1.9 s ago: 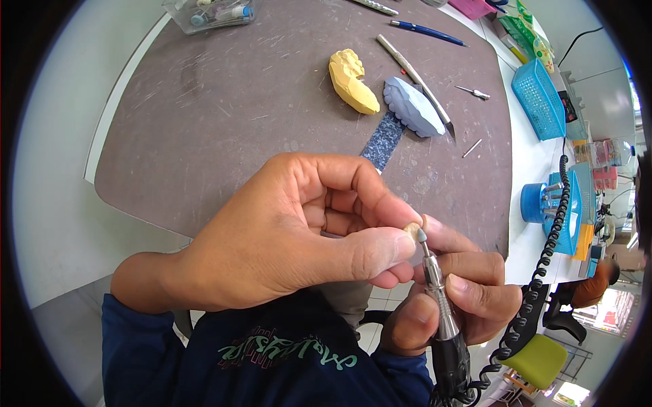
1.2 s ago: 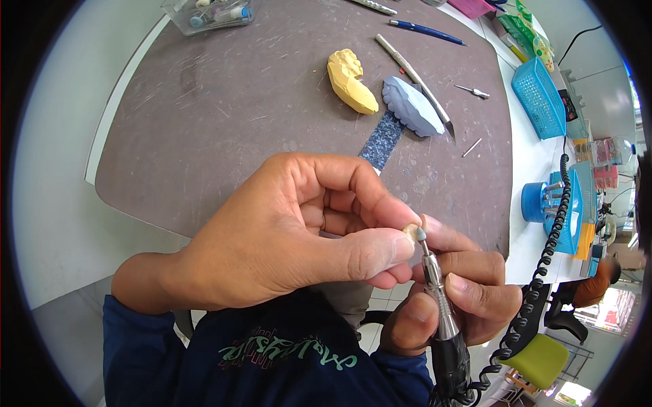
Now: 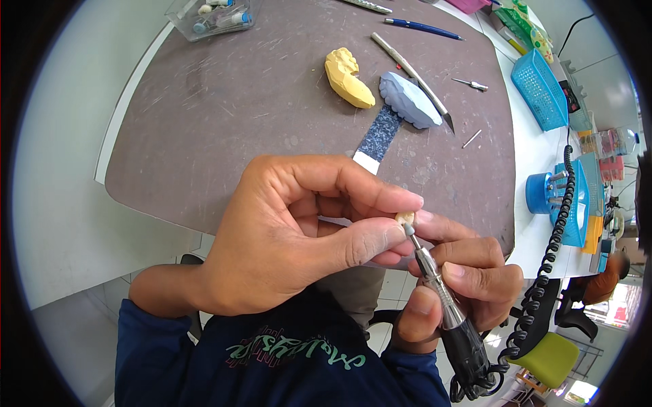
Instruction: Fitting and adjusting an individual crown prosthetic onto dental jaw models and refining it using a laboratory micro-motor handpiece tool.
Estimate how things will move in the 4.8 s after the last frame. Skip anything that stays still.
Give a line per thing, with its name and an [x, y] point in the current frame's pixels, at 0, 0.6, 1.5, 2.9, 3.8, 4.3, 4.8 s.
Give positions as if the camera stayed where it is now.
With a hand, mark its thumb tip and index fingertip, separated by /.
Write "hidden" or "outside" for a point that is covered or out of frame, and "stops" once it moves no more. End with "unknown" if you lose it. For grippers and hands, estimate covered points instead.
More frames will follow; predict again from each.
silver and black micro-motor handpiece: [449, 310] [449, 312] [450, 310] [451, 309] [453, 310] [456, 313] [466, 311]
right hand: [404, 292]/[456, 264] [400, 302]/[455, 266] [398, 294]/[454, 261] [408, 299]/[456, 261] [410, 301]/[458, 259] [413, 307]/[459, 262] [425, 310]/[476, 261]

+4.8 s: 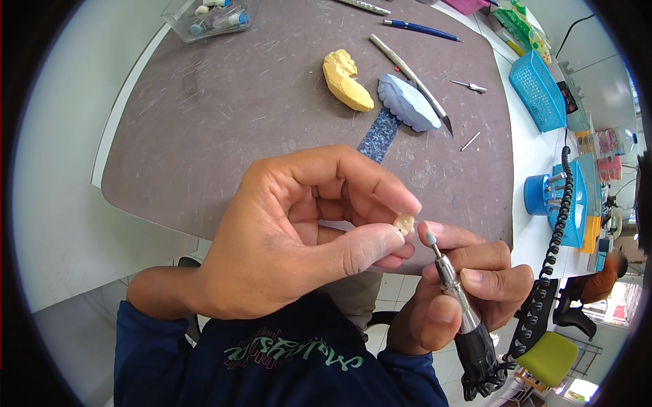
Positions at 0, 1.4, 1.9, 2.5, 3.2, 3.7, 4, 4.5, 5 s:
silver and black micro-motor handpiece: [466, 315] [451, 309] [450, 310] [453, 307] [453, 312] [456, 309] [455, 309] stops
left hand: [388, 235]/[404, 208] [396, 220]/[406, 201] [393, 222]/[403, 202] [397, 223]/[405, 207] [395, 223]/[407, 203] [392, 229]/[405, 205] stops
right hand: [425, 315]/[476, 265] [407, 304]/[458, 264] [398, 287]/[455, 261] [397, 287]/[457, 258] [410, 311]/[460, 264] [411, 286]/[460, 257] [407, 289]/[459, 261] stops

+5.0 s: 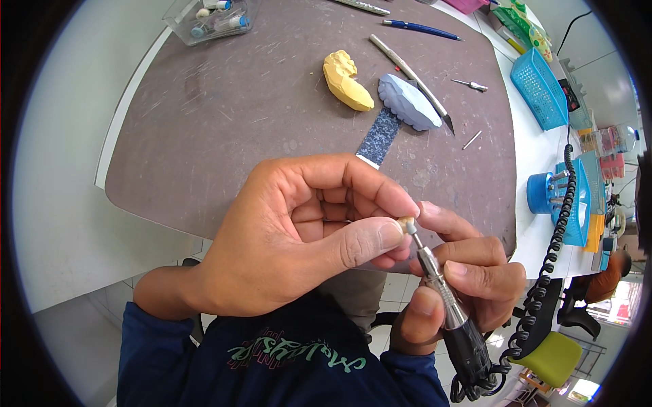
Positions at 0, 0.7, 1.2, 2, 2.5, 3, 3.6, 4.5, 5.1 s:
silver and black micro-motor handpiece: [453, 311] [454, 309] [454, 309] [461, 308] [439, 312] [429, 327] [440, 324] [451, 314] [451, 312]
left hand: [395, 228]/[403, 207] [393, 228]/[404, 207] [392, 221]/[403, 205] [384, 220]/[386, 203] [373, 237]/[371, 222] [378, 227]/[375, 209] [385, 232]/[389, 213] [396, 242]/[405, 210] [399, 239]/[405, 211]
right hand: [408, 289]/[460, 263] [409, 288]/[461, 258] [412, 292]/[460, 258] [417, 290]/[472, 258] [387, 303]/[450, 266] [376, 325]/[440, 290] [384, 318]/[448, 284] [401, 297]/[458, 268] [402, 294]/[458, 263]

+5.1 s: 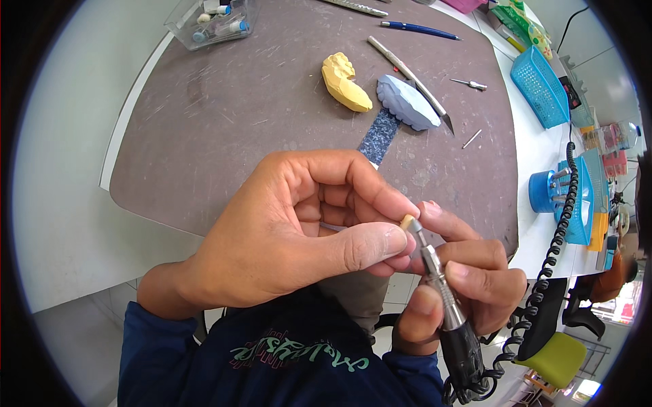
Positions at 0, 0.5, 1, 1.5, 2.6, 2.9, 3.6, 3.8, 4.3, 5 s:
right hand: [400, 293]/[456, 261] [399, 295]/[456, 261] [403, 298]/[460, 261] [404, 295]/[459, 262] [411, 296]/[461, 261] [407, 298]/[460, 261] [411, 294]/[460, 260] [414, 293]/[460, 258] [413, 296]/[460, 260] [418, 286]/[461, 257]

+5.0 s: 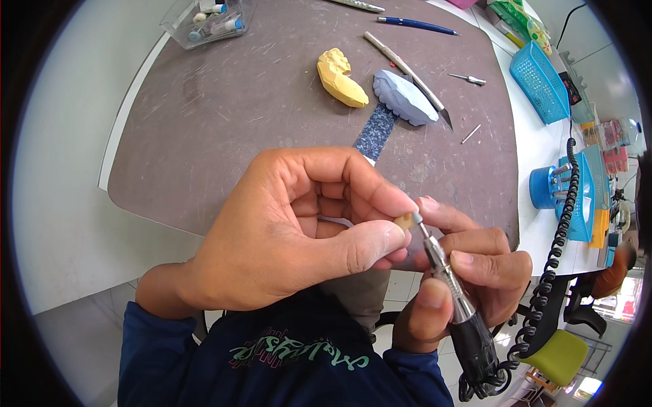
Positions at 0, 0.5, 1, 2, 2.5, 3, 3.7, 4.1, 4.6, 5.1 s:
silver and black micro-motor handpiece: [461, 305] [458, 307] [459, 308] [456, 308] [457, 308] [459, 305] [467, 309] [446, 322] [456, 323] [449, 324]
left hand: [391, 234]/[399, 206] [392, 231]/[401, 205] [396, 230]/[399, 205] [397, 231]/[399, 205] [396, 232]/[398, 206] [394, 236]/[400, 206] [392, 230]/[398, 208] [391, 219]/[404, 201] [386, 224]/[390, 204] [380, 231]/[390, 212]
right hand: [415, 283]/[460, 254] [415, 284]/[459, 254] [410, 287]/[459, 252] [412, 296]/[459, 255] [411, 290]/[462, 251] [415, 297]/[461, 251] [417, 295]/[472, 257] [393, 316]/[444, 277] [400, 312]/[456, 277] [396, 312]/[452, 277]

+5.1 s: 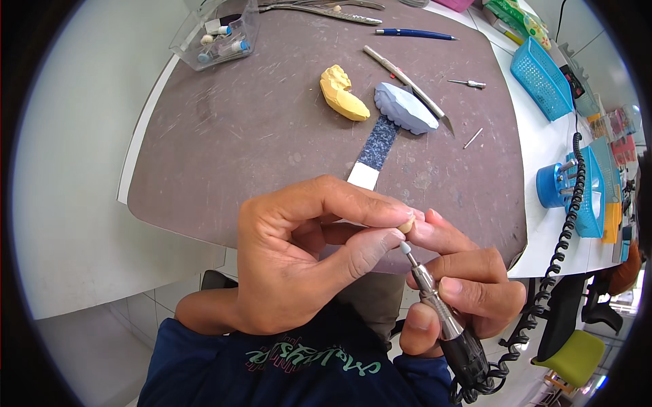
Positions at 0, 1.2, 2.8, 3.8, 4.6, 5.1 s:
silver and black micro-motor handpiece: [448, 323] [450, 312] [452, 310] [457, 309] [455, 310] [450, 315]
left hand: [382, 236]/[389, 218] [380, 241]/[376, 227] [380, 245]/[374, 231] [375, 245]/[376, 233] [380, 244]/[372, 231] [380, 244]/[370, 233]
right hand: [398, 311]/[451, 277] [396, 309]/[454, 265] [400, 308]/[455, 266] [410, 307]/[462, 260] [402, 310]/[459, 263] [402, 310]/[455, 266]

